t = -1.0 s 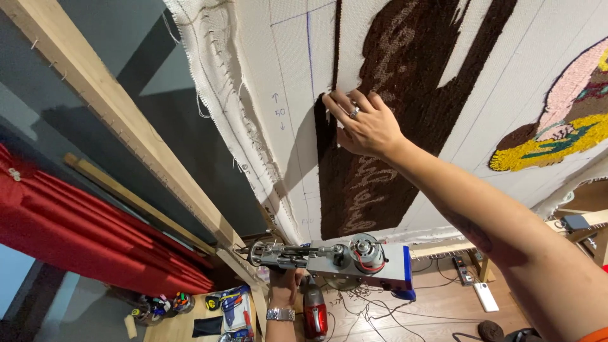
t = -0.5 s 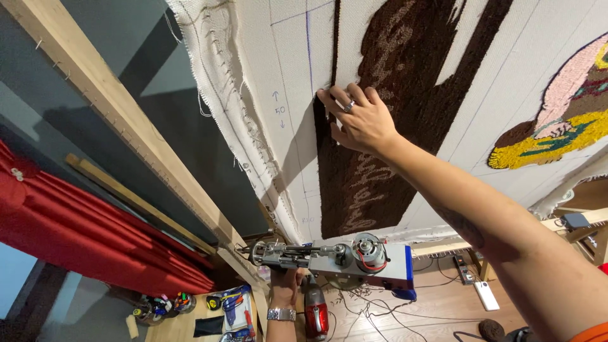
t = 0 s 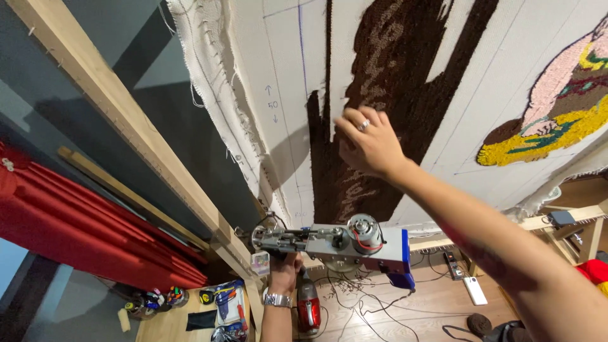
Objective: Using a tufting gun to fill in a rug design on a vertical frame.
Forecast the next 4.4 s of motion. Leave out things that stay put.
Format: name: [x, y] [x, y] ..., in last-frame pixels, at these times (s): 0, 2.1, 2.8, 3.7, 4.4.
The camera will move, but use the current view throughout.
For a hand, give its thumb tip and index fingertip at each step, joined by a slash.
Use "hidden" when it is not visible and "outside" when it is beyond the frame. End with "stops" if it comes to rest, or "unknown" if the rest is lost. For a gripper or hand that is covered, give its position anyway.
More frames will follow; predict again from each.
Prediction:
silver and blue tufting gun: [342, 244] [344, 205] [398, 184] [425, 194] [405, 190]
left hand: [297, 249]/[296, 261] [317, 216]/[312, 226] [343, 191]/[342, 194] [362, 208]/[363, 204] [356, 185]/[351, 191]
right hand: [341, 145]/[335, 123] [413, 146]/[410, 147] [440, 230]/[433, 212] [444, 240]/[443, 241] [411, 235]/[415, 240]

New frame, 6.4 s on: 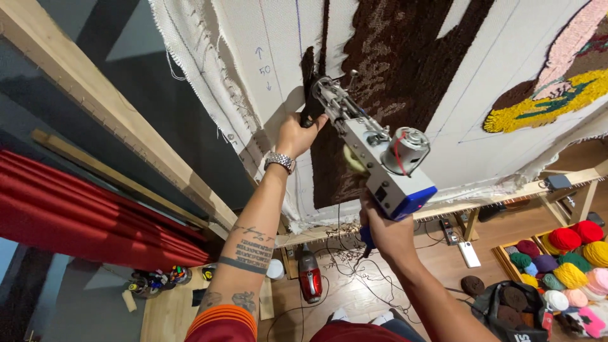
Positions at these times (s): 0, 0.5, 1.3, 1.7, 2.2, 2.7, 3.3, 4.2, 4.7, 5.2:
silver and blue tufting gun: [374, 154] [370, 147] [370, 143] [373, 140] [374, 134] [377, 128] [378, 123] [388, 124] [446, 134] [430, 151]
left hand: [323, 120]/[312, 133] [322, 115]/[311, 127] [324, 109]/[308, 115] [324, 106]/[312, 114] [323, 102]/[311, 109] [324, 95]/[311, 106] [324, 89]/[310, 102] [338, 98]/[334, 95] [381, 116]/[384, 120] [377, 146]/[378, 147]
right hand: [357, 200]/[360, 217] [360, 191]/[367, 200] [365, 188]/[372, 194] [365, 186]/[373, 190] [365, 179]/[375, 173] [366, 175]/[374, 177] [366, 173]/[375, 171] [384, 180]/[393, 189] [446, 202]/[441, 180] [440, 213]/[434, 198]

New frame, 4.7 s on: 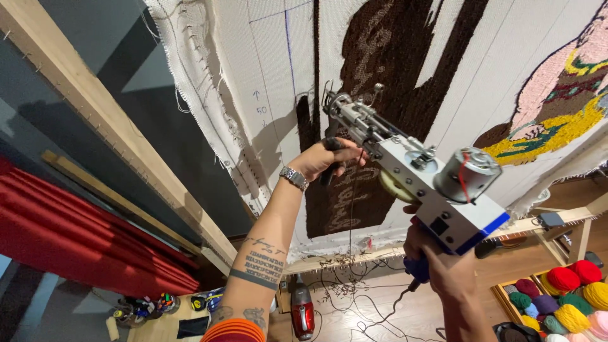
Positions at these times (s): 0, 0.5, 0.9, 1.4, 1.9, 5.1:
silver and blue tufting gun: [414, 171] [404, 185] [397, 181] [389, 178] [380, 169] [369, 155]
left hand: [360, 153]/[363, 157] [358, 179]/[360, 181] [352, 187]/[348, 190] [348, 186]/[335, 187] [345, 169]/[345, 169] [334, 136]/[331, 135]
right hand: [413, 231]/[410, 211] [412, 242]/[408, 229] [404, 241]/[396, 226] [397, 234]/[389, 221] [381, 219]/[383, 217] [363, 212]/[368, 214]

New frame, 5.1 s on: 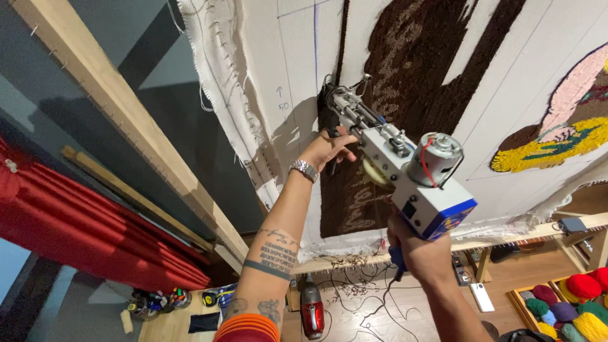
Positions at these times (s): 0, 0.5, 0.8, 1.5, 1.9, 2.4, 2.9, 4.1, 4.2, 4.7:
silver and blue tufting gun: [395, 160] [442, 184] [443, 190] [413, 194] [400, 186] [383, 182] [389, 188] [391, 181] [390, 181] [390, 172]
left hand: [357, 139]/[352, 138] [385, 164]/[393, 165] [388, 179]/[392, 182] [374, 192]/[376, 196] [366, 175]/[370, 177] [350, 162]/[338, 173] [346, 165]/[321, 154] [322, 183]/[327, 148] [331, 170]/[328, 145] [333, 161]/[331, 143]
right hand: [390, 220]/[395, 222] [438, 253]/[434, 223] [444, 261]/[437, 234] [419, 253]/[413, 236] [402, 243]/[406, 236] [380, 229]/[388, 230] [383, 231]/[389, 232] [385, 229]/[391, 236] [383, 227]/[389, 235] [385, 220]/[387, 222]

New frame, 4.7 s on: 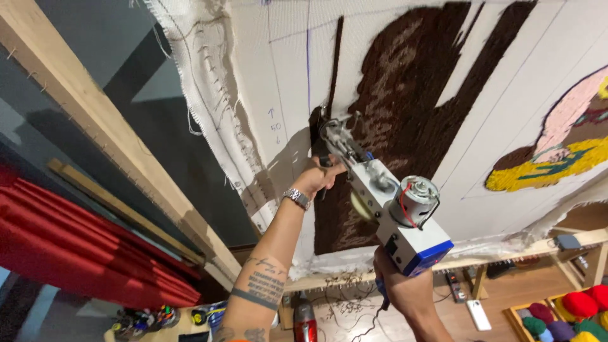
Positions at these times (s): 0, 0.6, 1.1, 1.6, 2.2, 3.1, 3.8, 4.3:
silver and blue tufting gun: [385, 197] [388, 188] [387, 184] [408, 188] [448, 223] [413, 219] [393, 209] [404, 202]
left hand: [327, 181]/[326, 163] [342, 158]/[341, 154] [343, 154]/[324, 162] [362, 171]/[353, 169] [393, 205]/[388, 203] [372, 216]/[376, 215] [357, 197]/[355, 194] [348, 196]/[351, 193]
right hand: [379, 250]/[381, 252] [379, 244]/[376, 232] [377, 242]/[383, 247] [411, 252]/[416, 248] [455, 292]/[459, 271] [425, 280]/[422, 267] [397, 274]/[400, 272] [399, 254]/[387, 244]

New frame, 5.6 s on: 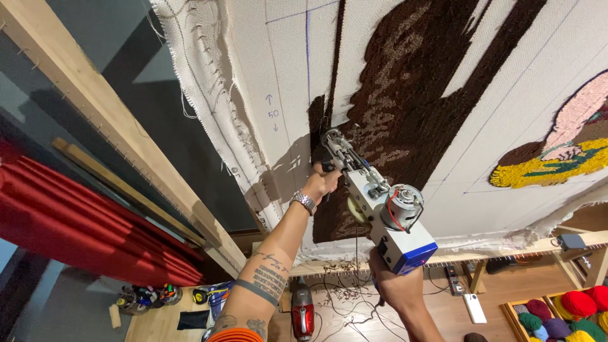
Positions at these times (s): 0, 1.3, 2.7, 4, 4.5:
silver and blue tufting gun: [377, 199] [392, 210] [385, 189] [390, 179] [392, 172]
left hand: [316, 197]/[322, 169] [349, 183]/[350, 180] [348, 160]/[338, 148] [353, 152]/[342, 157] [351, 144]/[324, 145]
right hand: [374, 251]/[380, 258] [389, 273]/[391, 288] [383, 239]/[383, 228] [383, 239]/[389, 236] [384, 235]/[385, 219]

